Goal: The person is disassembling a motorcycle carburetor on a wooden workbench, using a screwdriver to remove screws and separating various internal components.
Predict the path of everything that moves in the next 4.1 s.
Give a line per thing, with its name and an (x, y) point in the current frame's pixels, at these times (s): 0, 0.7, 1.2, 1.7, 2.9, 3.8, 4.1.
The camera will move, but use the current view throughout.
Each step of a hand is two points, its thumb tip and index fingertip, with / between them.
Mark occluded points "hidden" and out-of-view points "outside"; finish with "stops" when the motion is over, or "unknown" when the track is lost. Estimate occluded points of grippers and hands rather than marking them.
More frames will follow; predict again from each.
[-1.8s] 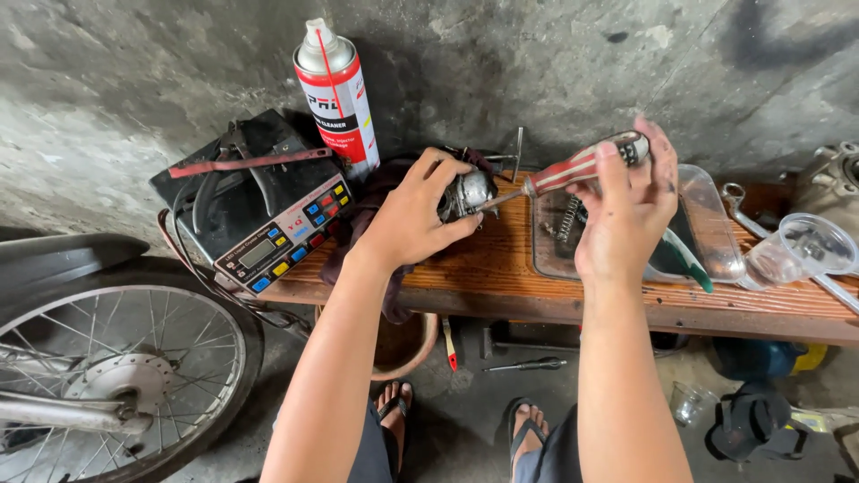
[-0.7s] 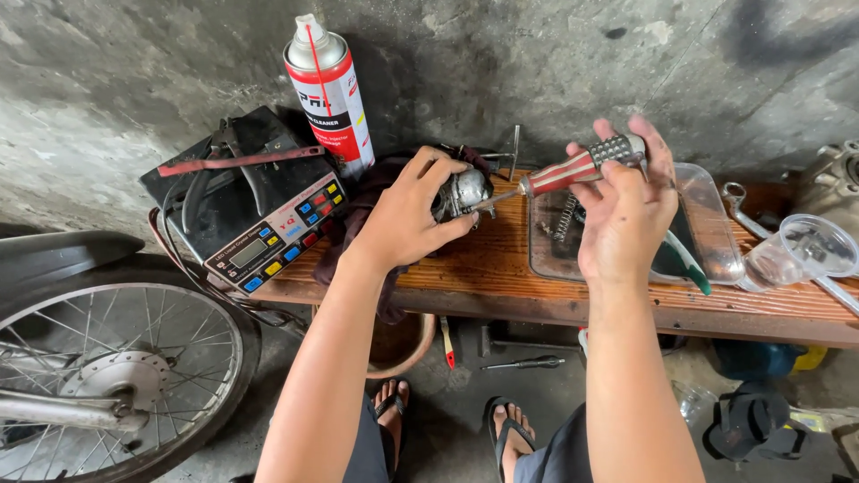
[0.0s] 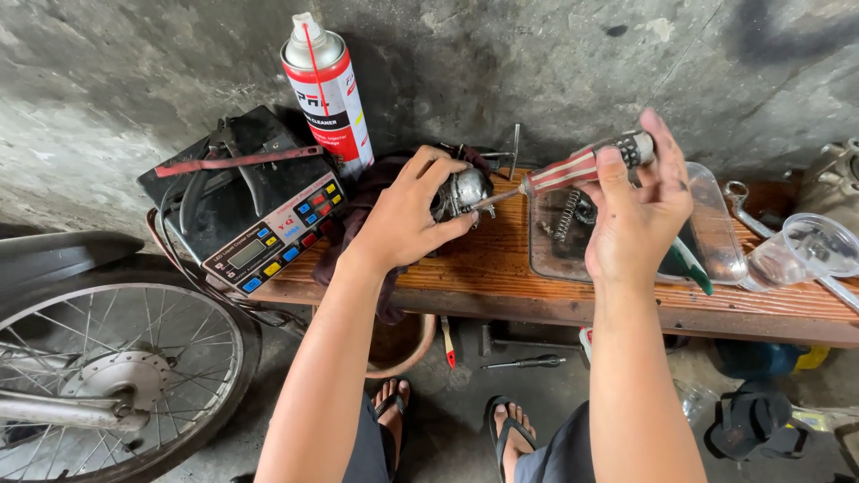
screwdriver with stars-and-stripes handle: (577, 168) (577, 172) (576, 165) (602, 153) hidden hidden hidden
right hand: (609, 154)/(645, 125) (619, 159)/(641, 124) (618, 160)/(636, 115) (651, 146)/(677, 151) (472, 203)/(488, 207) (477, 211)/(483, 211) (473, 211)/(472, 206)

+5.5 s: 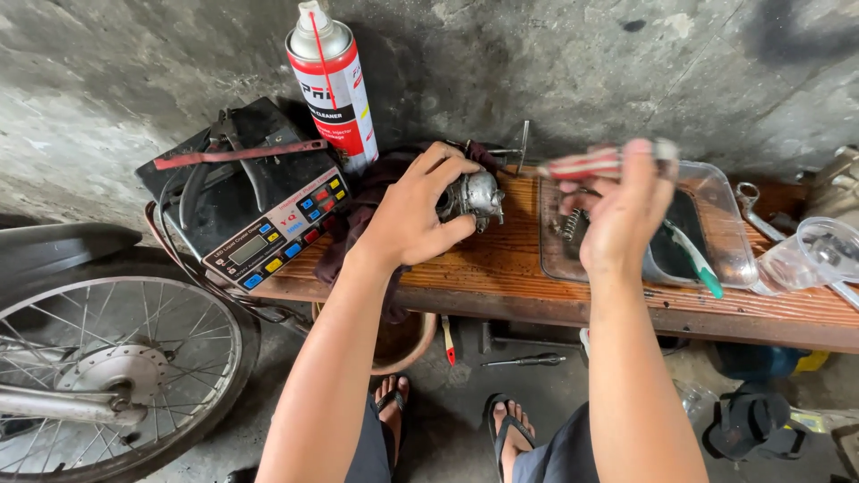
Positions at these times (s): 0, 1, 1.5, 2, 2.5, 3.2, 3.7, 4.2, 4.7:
screwdriver with stars-and-stripes handle: (591, 165) (590, 184) (590, 175) (590, 178) (589, 171) stops
left hand: (471, 222)/(478, 176) (473, 219)/(478, 174) (473, 220)/(478, 174) (472, 220)/(479, 173) (474, 219)/(479, 172) (472, 219)/(481, 172) (474, 212)/(474, 202) stops
right hand: (646, 141)/(613, 150) (637, 171)/(620, 157) (644, 159)/(668, 131) (652, 159)/(662, 143) (635, 157)/(662, 132) (626, 155)/(655, 142) (625, 152)/(650, 143) (640, 158)/(664, 152) (639, 155)/(659, 141)

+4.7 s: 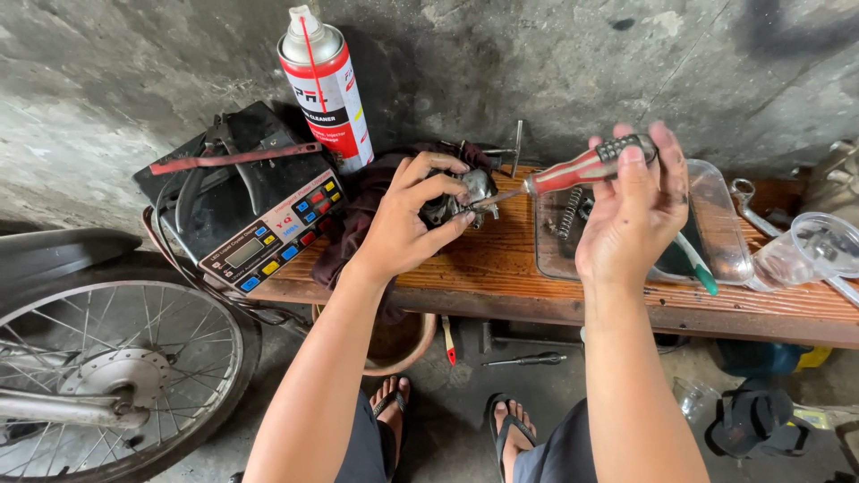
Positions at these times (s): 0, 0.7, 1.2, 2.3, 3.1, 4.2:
left hand: (471, 212)/(466, 204) (473, 211)/(469, 205) (473, 211)/(469, 206) (478, 216)/(485, 193) (481, 203)/(475, 196) (476, 201)/(475, 197)

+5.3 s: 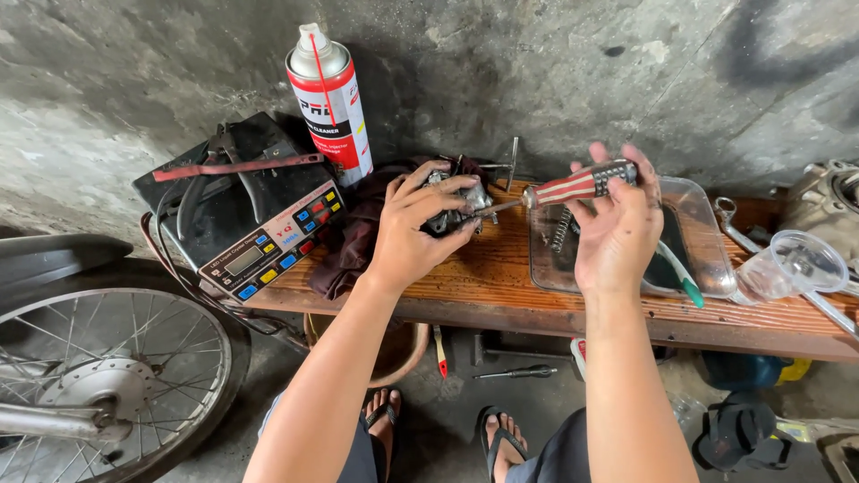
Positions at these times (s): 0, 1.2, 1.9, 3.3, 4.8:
screwdriver with stars-and-stripes handle: (570, 186) (578, 186) (584, 186) (515, 203) (515, 203)
left hand: (474, 219)/(470, 211) (489, 235)/(487, 184) (489, 235)/(486, 181) (484, 239)/(464, 193) (485, 234)/(473, 196)
right hand: (612, 178)/(626, 153) (613, 178)/(625, 159) (623, 179)/(633, 160) (498, 197)/(497, 189) (555, 233)/(554, 234)

